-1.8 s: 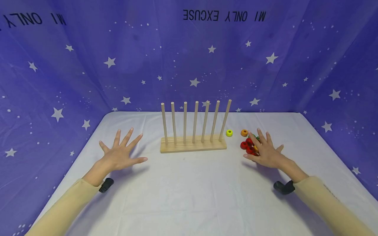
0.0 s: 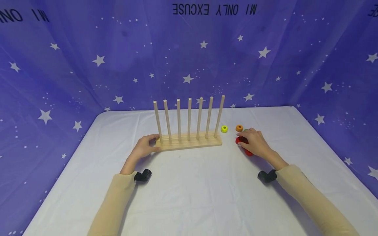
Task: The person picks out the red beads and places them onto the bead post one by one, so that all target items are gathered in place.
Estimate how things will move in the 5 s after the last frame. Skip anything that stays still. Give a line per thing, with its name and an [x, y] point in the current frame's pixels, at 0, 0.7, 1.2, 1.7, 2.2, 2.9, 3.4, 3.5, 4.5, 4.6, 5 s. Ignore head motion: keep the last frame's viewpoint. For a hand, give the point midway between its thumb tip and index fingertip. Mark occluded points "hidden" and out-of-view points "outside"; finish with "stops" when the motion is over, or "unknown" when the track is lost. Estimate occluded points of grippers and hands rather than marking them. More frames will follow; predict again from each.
red wooden bead: [239, 140] [238, 141] [238, 138] [235, 134] [235, 125] [235, 112] [233, 102] [233, 101] [225, 97] stops
right hand: [237, 139] [237, 141] [237, 138] [233, 134] [233, 125] [233, 112] [231, 102] [230, 100] [223, 96] stops

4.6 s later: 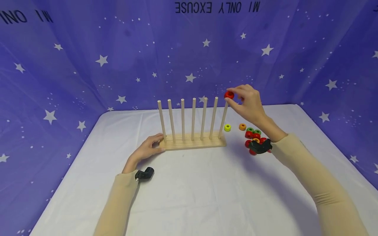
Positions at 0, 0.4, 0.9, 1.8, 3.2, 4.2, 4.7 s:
red wooden bead: [229, 95] [229, 97] [228, 99] [226, 108] [222, 125] [220, 134] [219, 136]
right hand: [226, 95] [225, 97] [225, 99] [223, 108] [220, 126] [218, 136] [218, 138]

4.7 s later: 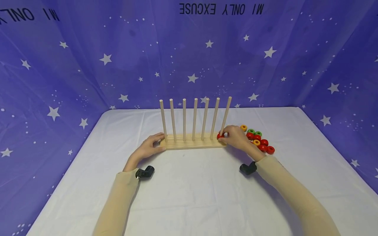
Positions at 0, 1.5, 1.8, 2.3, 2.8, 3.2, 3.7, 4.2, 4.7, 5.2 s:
red wooden bead: [250, 136] [250, 136] [250, 136] [249, 137] [249, 137] [249, 138] [249, 137] [246, 132] [245, 125] [243, 117]
right hand: [219, 139] [250, 130] [251, 133] [250, 135] [249, 136] [248, 137] [248, 136] [245, 132] [243, 124] [241, 117]

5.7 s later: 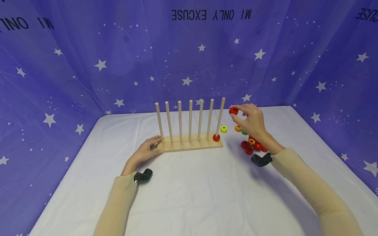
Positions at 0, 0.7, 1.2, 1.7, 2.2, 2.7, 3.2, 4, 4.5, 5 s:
red wooden bead: [234, 111] [231, 101] [229, 98] [225, 96] [223, 98] [223, 100] [222, 104] [221, 112] [219, 118] [219, 123]
right hand: [232, 111] [230, 100] [227, 97] [224, 95] [222, 97] [221, 100] [221, 105] [219, 112] [218, 118] [216, 124]

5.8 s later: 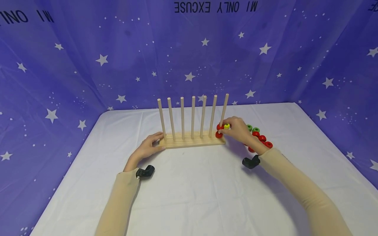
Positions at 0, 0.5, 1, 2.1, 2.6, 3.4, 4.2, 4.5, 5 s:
red wooden bead: [247, 142] [247, 142] [247, 142] [247, 142] [247, 142] [247, 141] [246, 135] [245, 130] [242, 123]
right hand: [219, 129] [219, 133] [220, 133] [241, 136] [246, 140] [246, 142] [245, 135] [245, 129] [241, 122]

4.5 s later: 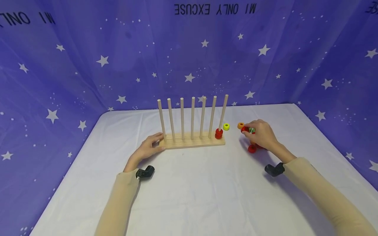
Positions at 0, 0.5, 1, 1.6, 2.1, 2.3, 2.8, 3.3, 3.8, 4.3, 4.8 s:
red wooden bead: [245, 130] [242, 123] [238, 117] [236, 106] [233, 97] [232, 96] [228, 94] [227, 94] [227, 94] [226, 97] [225, 101]
right hand: [244, 130] [240, 122] [237, 117] [235, 106] [232, 97] [230, 96] [226, 93] [226, 93] [225, 94] [224, 96] [223, 102]

